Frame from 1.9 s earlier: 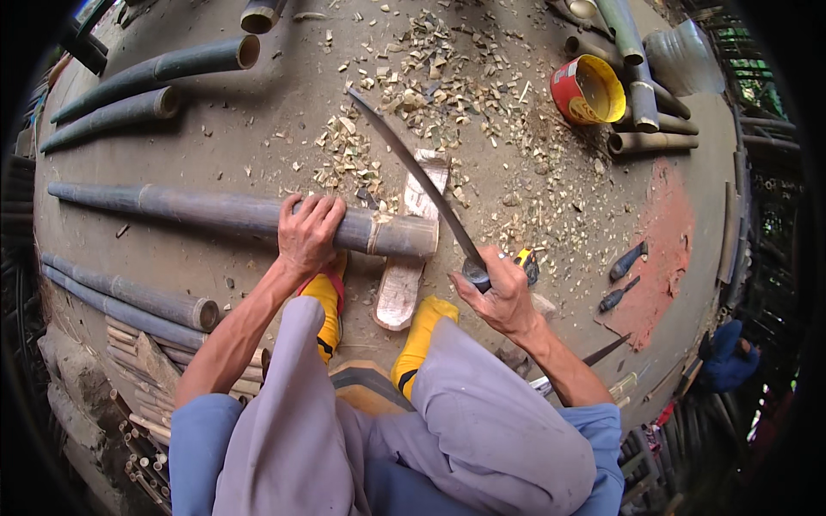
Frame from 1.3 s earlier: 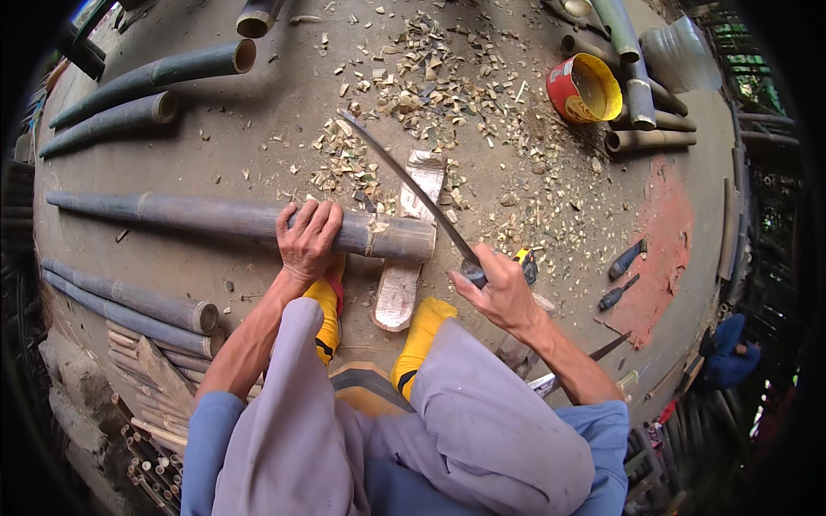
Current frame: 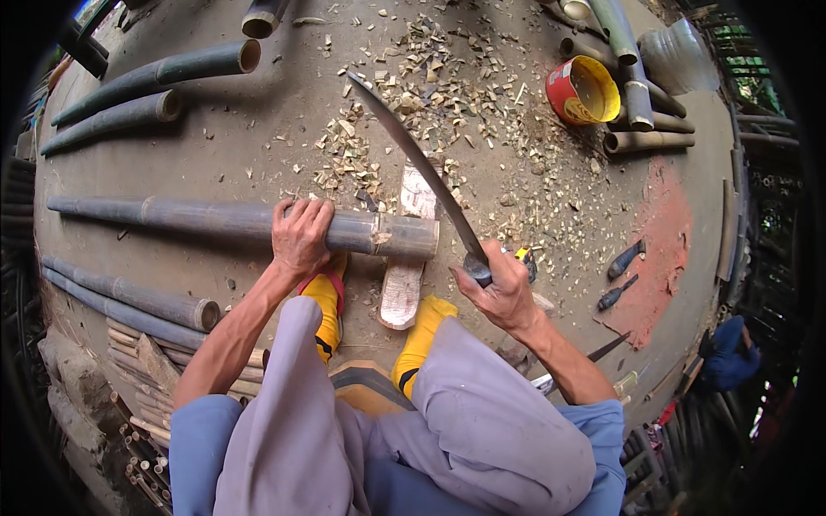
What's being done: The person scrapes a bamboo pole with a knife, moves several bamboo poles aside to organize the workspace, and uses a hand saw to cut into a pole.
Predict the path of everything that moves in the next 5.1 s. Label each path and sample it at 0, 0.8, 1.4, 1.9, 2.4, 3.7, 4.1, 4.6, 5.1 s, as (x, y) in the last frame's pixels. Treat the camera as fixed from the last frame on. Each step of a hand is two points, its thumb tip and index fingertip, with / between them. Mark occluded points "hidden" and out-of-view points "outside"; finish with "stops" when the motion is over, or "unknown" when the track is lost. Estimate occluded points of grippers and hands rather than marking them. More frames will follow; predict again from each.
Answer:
long machete knife: (429, 175) (444, 225) (419, 185) (437, 227) (426, 206) (445, 210) (437, 213) (420, 180) (435, 214)
right hand: (456, 272)/(476, 254) (461, 268)/(475, 253) (460, 270)/(474, 250) (465, 266)/(480, 249) (461, 275)/(475, 256) (470, 260)/(482, 244) (469, 267)/(479, 250) (460, 269)/(479, 251) (470, 268)/(485, 254)

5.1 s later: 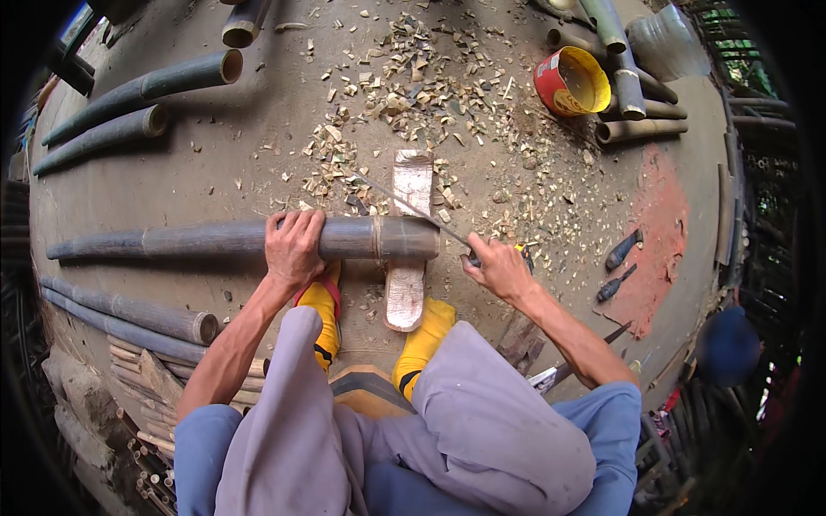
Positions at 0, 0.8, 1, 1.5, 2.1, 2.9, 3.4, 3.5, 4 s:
long machete knife: (421, 214) (431, 206) (439, 219) (435, 211) (517, 211) (522, 207) (503, 213) (497, 207) (462, 198)
dark gray-brown bamboo pole: (240, 240) (241, 240) (242, 243) (232, 245) (183, 262) (157, 242) (106, 225) stops
left hand: (314, 252)/(320, 216) (319, 246)/(320, 219) (320, 239)/(318, 216) (330, 250)/(328, 214) (390, 284)/(404, 231) (245, 247)/(248, 214) (192, 342)/(193, 356) (200, 337)/(200, 350) (196, 298)/(172, 312)
right hand: (460, 265)/(473, 250) (462, 267)/(474, 254) (456, 264)/(470, 249) (470, 262)/(483, 250) (493, 272)/(498, 268) (488, 274)/(497, 268) (478, 277)/(485, 270) (470, 273)/(477, 267) (445, 263)/(454, 256)

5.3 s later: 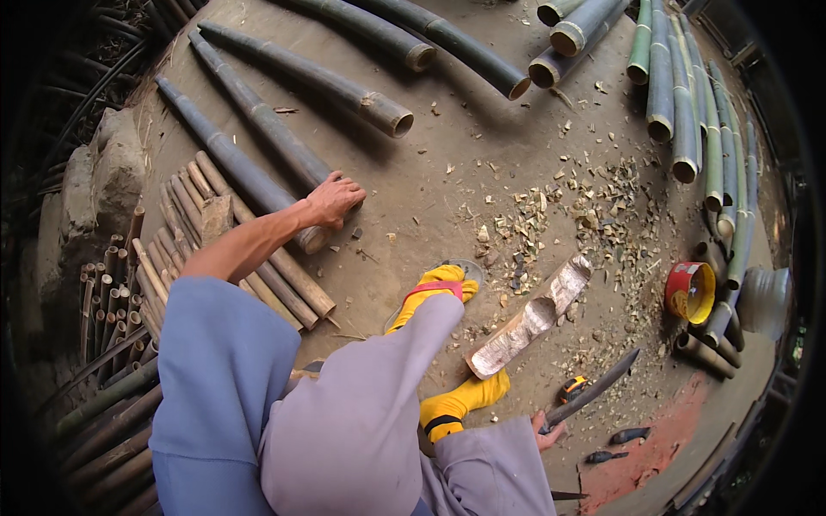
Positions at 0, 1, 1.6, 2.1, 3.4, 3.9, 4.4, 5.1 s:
long machete knife: (592, 391) (600, 377) (597, 387) (603, 375) (631, 446) (583, 475) (599, 471) hidden
dark blue-green bamboo pole: (359, 23) (359, 23) (362, 8) (355, 6) (514, 156) (607, 254) (476, 152) (390, 117)
left hand: (335, 225)/(361, 200) (520, 73)/(508, 85) (407, 85)/(406, 51) (405, 68)/(426, 50) (459, 232)/(510, 211) (530, 308)/(576, 285) (517, 324)/(568, 305) (446, 126)/(444, 136)
right hand: (543, 410)/(558, 415) (554, 393)/(572, 401) (551, 402)/(564, 408) (553, 393)/(570, 405) (597, 441)/(607, 450) (558, 470)/(566, 484) (563, 348)/(562, 325) (604, 388)/(598, 373)

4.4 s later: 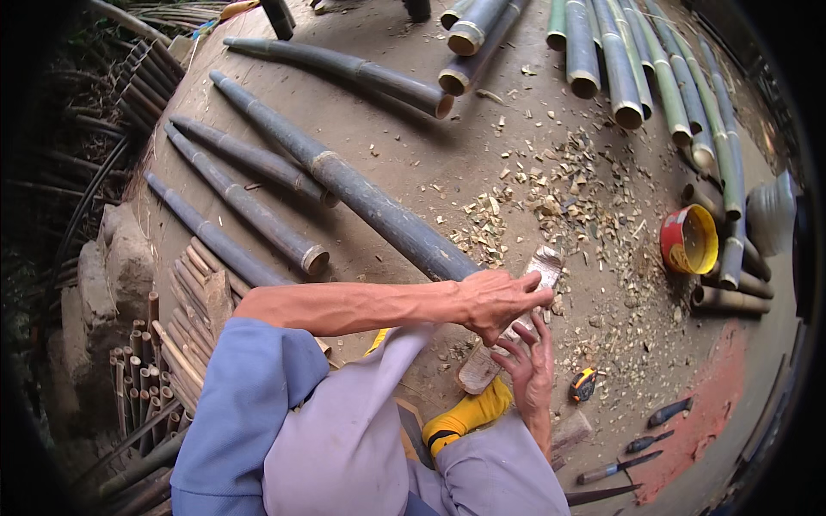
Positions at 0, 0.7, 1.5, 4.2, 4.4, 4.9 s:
dark blue-green bamboo pole: (355, 191) (320, 180) (285, 249) (296, 194) (276, 188) (296, 200)
left hand: (491, 334)/(538, 301) (379, 167)/(387, 175) (353, 258)/(357, 259) (284, 374)/(281, 354) (265, 413)/(254, 400) (237, 437)/(228, 450)
right hand: (545, 346)/(546, 322) (606, 377)/(601, 361) (620, 377)/(620, 365) (529, 290)/(539, 255) (550, 280)/(557, 248) (495, 242)/(495, 226)

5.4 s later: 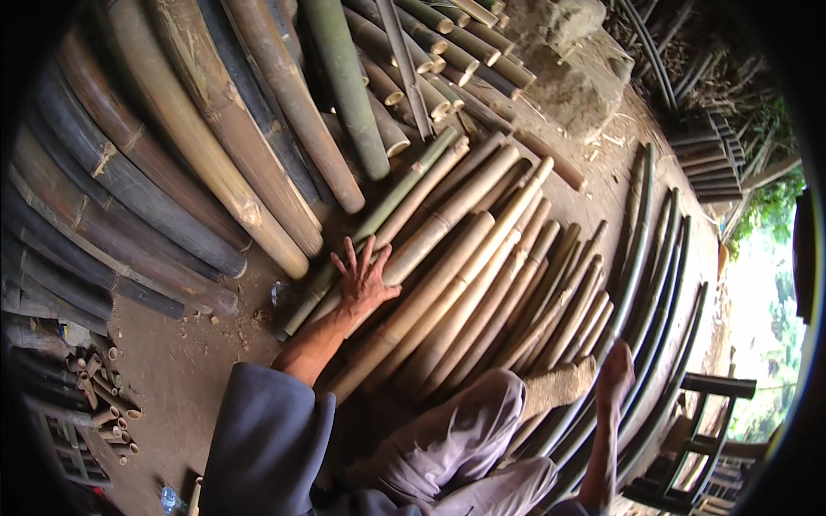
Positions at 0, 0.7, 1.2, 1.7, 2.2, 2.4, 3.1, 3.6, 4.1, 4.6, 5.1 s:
dark blue-green bamboo pole: (658, 316) (658, 316) (658, 316) (658, 316) (658, 316) (658, 316) (658, 316) (658, 316) (658, 316) (530, 515) outside
brown split bamboo strip: (403, 62) (397, 44) (409, 35) (537, 142) (669, 445) outside outside (579, 509) outside outside outside
left hand: (396, 291)/(386, 246) (396, 305)/(388, 268) (398, 302)/(389, 266) (396, 293)/(386, 258) (656, 349)/(662, 330) (722, 423)/(714, 429) (585, 478)/(580, 461) (590, 442)/(594, 417) outside outside outside
right hand: (607, 357)/(617, 341) (409, 126)/(429, 105) (436, 95)/(441, 94) (534, 294)/(550, 280) outside outside outside outside outside outside (289, 512)/outside

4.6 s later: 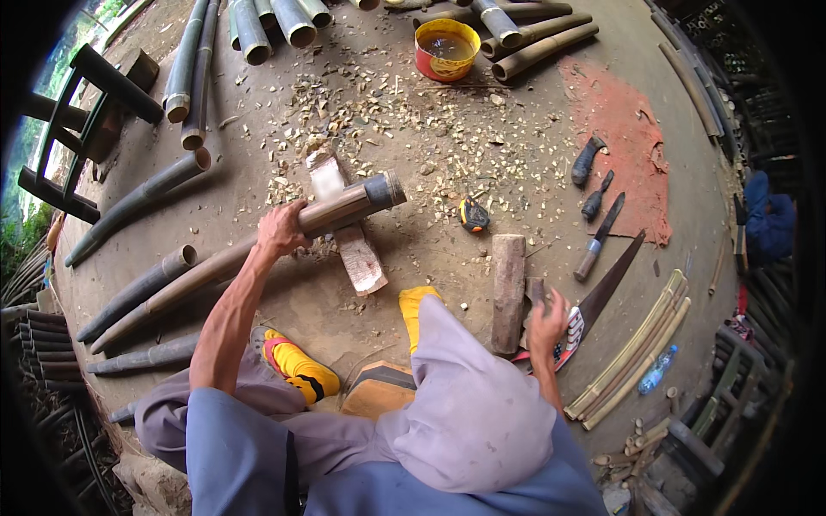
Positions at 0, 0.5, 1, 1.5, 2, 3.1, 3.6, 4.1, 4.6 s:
dark blue-green bamboo pole: (245, 243) (257, 237) (267, 231) (255, 234) (253, 239) (245, 255) (256, 251) stops
brown split bamboo strip: (226, 263) (242, 262) (233, 261) (232, 263) (229, 257) (155, 321) stops
hand saw with white handle: (596, 299) (597, 299) (614, 314) (527, 244) (426, 251) (425, 209) (430, 249) (437, 268) (428, 249)
left hand: (308, 245)/(306, 208) (348, 226)/(338, 190) (395, 211)/(383, 179) (385, 215)/(370, 185) (390, 216)/(375, 184) (328, 242)/(315, 195) (386, 213)/(376, 183) (398, 187)/(379, 182) (403, 187)/(379, 185)
right hand: (540, 305)/(553, 288) (537, 367)/(552, 351) (571, 356)/(589, 346) (522, 352)/(543, 324) (459, 350)/(470, 316) (460, 317)/(474, 278) (454, 345)/(468, 314) (466, 365)/(478, 333) (456, 342)/(465, 308)

